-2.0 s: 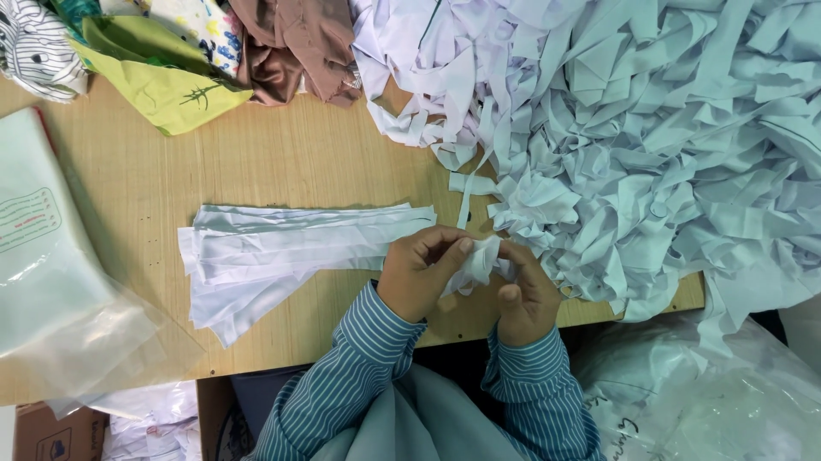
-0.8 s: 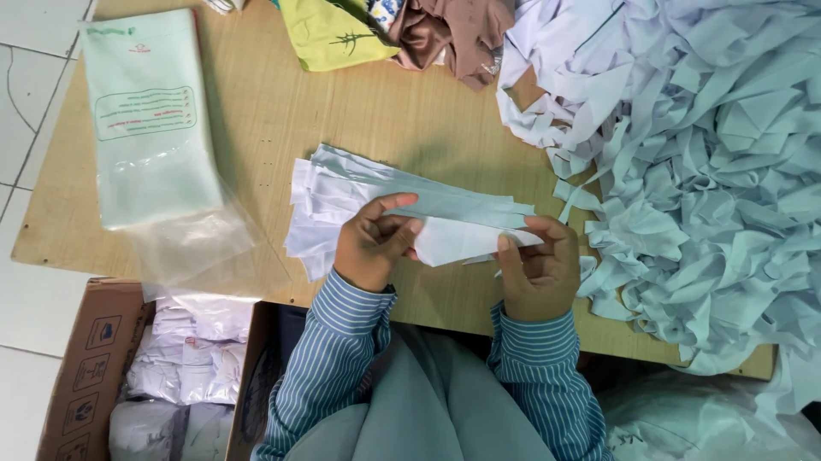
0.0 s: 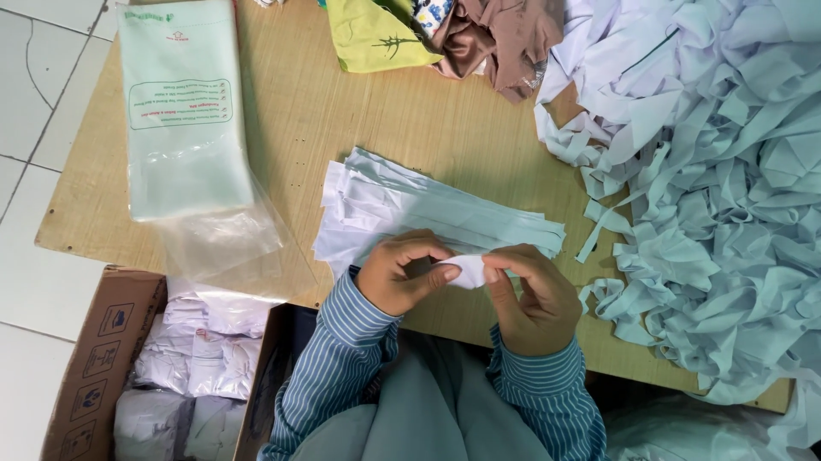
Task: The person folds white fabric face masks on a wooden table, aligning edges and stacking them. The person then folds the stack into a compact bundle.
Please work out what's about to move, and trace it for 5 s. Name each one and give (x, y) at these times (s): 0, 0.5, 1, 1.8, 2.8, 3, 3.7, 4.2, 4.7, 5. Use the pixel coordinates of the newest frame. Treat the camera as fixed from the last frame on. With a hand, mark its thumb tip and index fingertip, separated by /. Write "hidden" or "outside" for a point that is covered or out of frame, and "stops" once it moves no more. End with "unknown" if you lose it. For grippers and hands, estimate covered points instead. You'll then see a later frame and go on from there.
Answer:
wide white fabric scrap: (464, 270) (386, 217) (434, 230) (473, 240) hidden hidden hidden hidden hidden hidden
small tapered white fabric scrap: hidden hidden hidden hidden (573, 304) (563, 299) (515, 320) (483, 295) (468, 226) (476, 230)
left hand: (463, 270)/(457, 267) (359, 205)/(340, 190) (440, 252)/(435, 207) (459, 266)/(460, 228) (576, 288)/(569, 311) (554, 274)/(548, 298) (519, 299)/(505, 326) (473, 263)/(466, 280) (434, 200)/(425, 201) (446, 213)/(438, 193)
right hand: (492, 264)/(486, 256) (435, 235)/(421, 221) (434, 267)/(449, 219) (541, 271)/(534, 250) (563, 318)/(583, 278) (585, 312)/(586, 293) (517, 327)/(517, 308) (500, 314)/(494, 313) (506, 238)/(502, 232) (513, 239)/(516, 210)

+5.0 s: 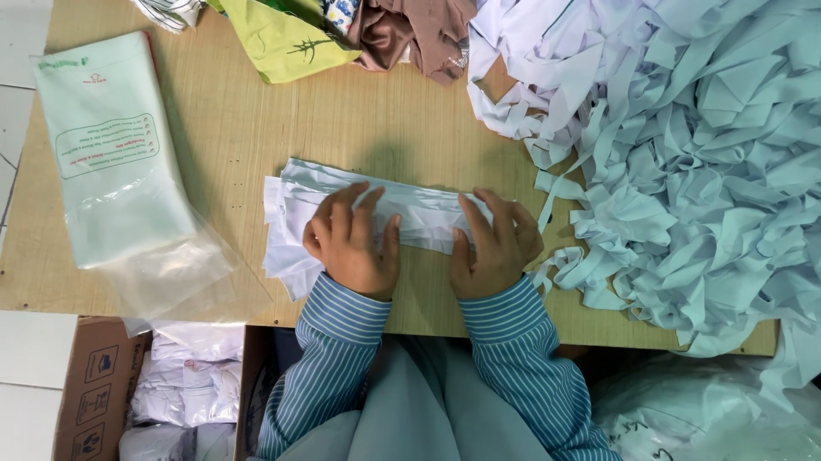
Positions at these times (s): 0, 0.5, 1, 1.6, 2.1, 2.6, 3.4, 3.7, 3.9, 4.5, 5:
small tapered white fabric scrap: (425, 223) (442, 230) hidden hidden hidden hidden hidden hidden hidden hidden hidden
long narrow white fabric strip: (559, 268) (559, 268) (562, 273) (565, 282) (594, 274) (562, 304) (530, 231) (527, 226) (526, 227) (538, 241) (491, 264)
left hand: (393, 210)/(380, 193) (432, 242)/(426, 225) (523, 299)/(517, 279) (528, 288)/(524, 283) (527, 294)/(535, 270) (503, 302)/(523, 314) (393, 211)/(388, 208) (397, 209)/(388, 193) (464, 245)/(463, 229) (500, 268)/(498, 211) (502, 246)/(509, 226)
right hand: (463, 226)/(462, 197) (463, 249)/(451, 227) (570, 275)/(565, 265) (550, 279)/(554, 274) (589, 275)/(601, 248) (545, 305)/(543, 300) (553, 227)/(555, 220) (544, 219)/(544, 215) (540, 222)/(539, 216) (551, 239)/(555, 233) (457, 314)/(454, 292)

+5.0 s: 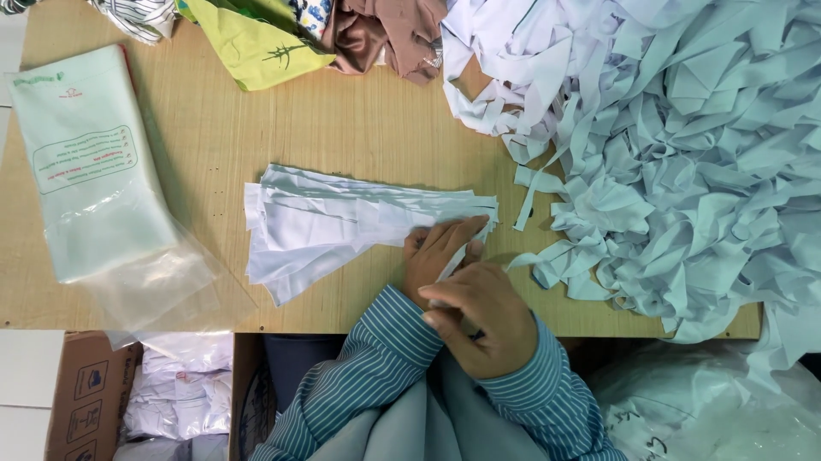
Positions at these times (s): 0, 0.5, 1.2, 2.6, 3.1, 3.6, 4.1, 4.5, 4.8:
long narrow white fabric strip: (459, 260) (456, 258) (453, 263) (433, 239) (458, 253) (386, 229) (359, 235) (357, 233) (367, 241)
left hand: (478, 243)/(485, 222) (461, 243)/(473, 200) (461, 241)/(475, 207) (373, 224)/(389, 223) (443, 249)/(444, 254) (293, 222)/(302, 221) (227, 238)/(189, 214) (239, 233)/(204, 216) (269, 247)/(236, 221)
right hand: (430, 312)/(426, 290) (509, 237)/(493, 229) (499, 237)/(479, 222) (504, 243)/(475, 230) (500, 243)/(476, 230) (506, 243)/(479, 231) (507, 242)/(481, 230) (493, 248)/(477, 231) (475, 254)/(473, 245)

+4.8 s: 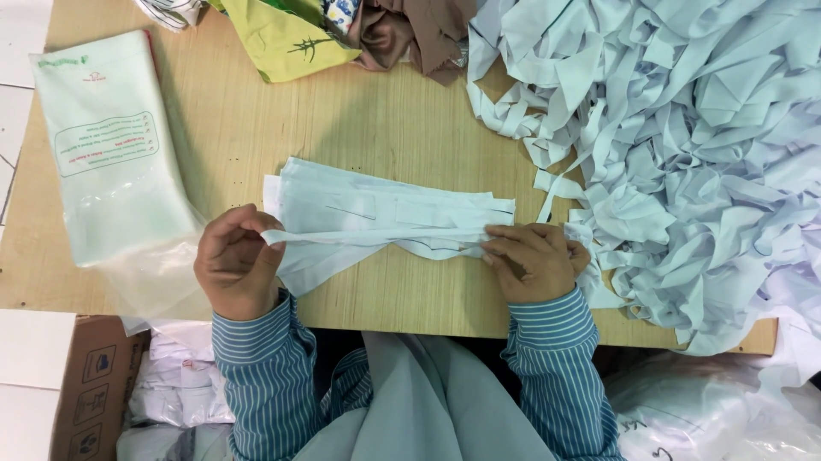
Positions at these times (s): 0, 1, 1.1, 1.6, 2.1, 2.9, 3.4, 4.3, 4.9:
long narrow white fabric strip: (380, 236) (358, 236) (360, 251) (372, 251) (375, 252) (411, 230) (409, 235) (409, 225) (412, 225)
left hand: (281, 238)/(250, 210) (238, 230)/(259, 224) (265, 221)/(270, 217) (267, 222)/(265, 195) (286, 217)/(275, 192) (292, 224)/(291, 197) (293, 223)/(293, 199) (292, 224)/(293, 201) (295, 217)/(306, 218)
right hand: (487, 254)/(485, 244) (477, 264)/(472, 237) (474, 265)/(472, 235) (474, 265)/(474, 234) (458, 266)/(459, 245) (538, 238)/(536, 239) (526, 246)/(515, 241) (541, 232)/(533, 234) (516, 229)/(526, 245)

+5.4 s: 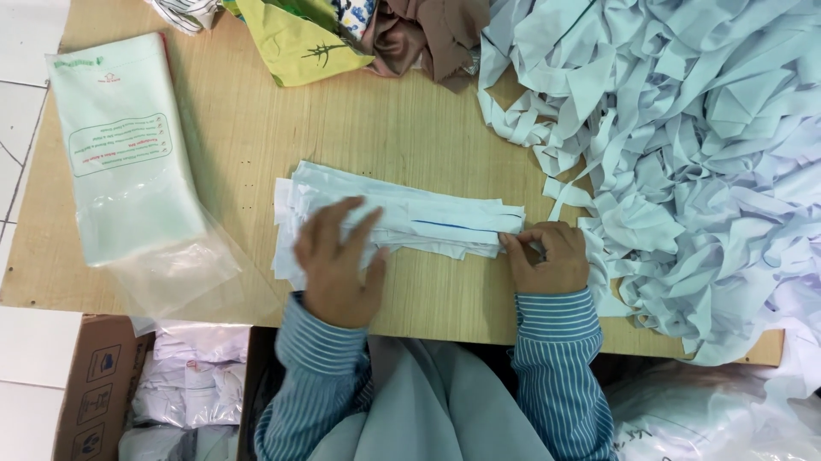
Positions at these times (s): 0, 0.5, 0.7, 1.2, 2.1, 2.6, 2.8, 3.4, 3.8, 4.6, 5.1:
long narrow white fabric strip: (430, 225) (431, 230) (427, 230) (452, 232) (450, 232) (448, 250) (410, 239) (376, 230) stops
left hand: (377, 243)/(380, 211) (493, 268)/(511, 229) (504, 254)/(511, 230) (492, 241)/(493, 224) (496, 242)/(488, 223) (421, 214)/(437, 210) (335, 203)/(356, 200) (249, 205)/(248, 218) (281, 223)/(274, 205) (287, 214)/(258, 197) (251, 203)/(251, 224)
right hand: (506, 231)/(522, 243) (528, 233)/(526, 239) (522, 238)/(518, 244) (537, 247)/(520, 234) (507, 279)/(501, 251) (511, 272)/(498, 253) stops

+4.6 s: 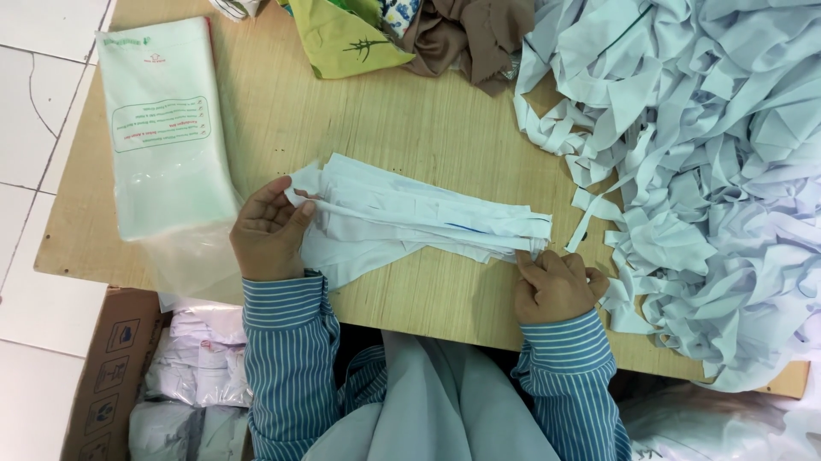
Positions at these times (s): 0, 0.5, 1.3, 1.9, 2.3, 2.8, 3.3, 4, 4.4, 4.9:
long narrow white fabric strip: (404, 225) (402, 224) (406, 224) (410, 225) (405, 222) (369, 216) (324, 207) (382, 205) (398, 220) (402, 212)
left hand: (316, 202)/(290, 183) (284, 188)/(281, 208) (310, 199)/(259, 176) (323, 197)/(280, 167) (325, 196)/(280, 167) (336, 195)/(248, 160) (345, 205)/(275, 170) (344, 205)/(354, 199) (387, 216)/(366, 184) (369, 211)/(368, 205)
right hand: (534, 279)/(518, 259) (536, 278)/(520, 259) (539, 277)/(519, 261) (535, 275)/(524, 254) (537, 265)/(522, 254) (388, 235)/(373, 222) (340, 206)/(335, 198) (387, 208)/(389, 191) (396, 209)/(384, 211) (417, 206)/(408, 190)

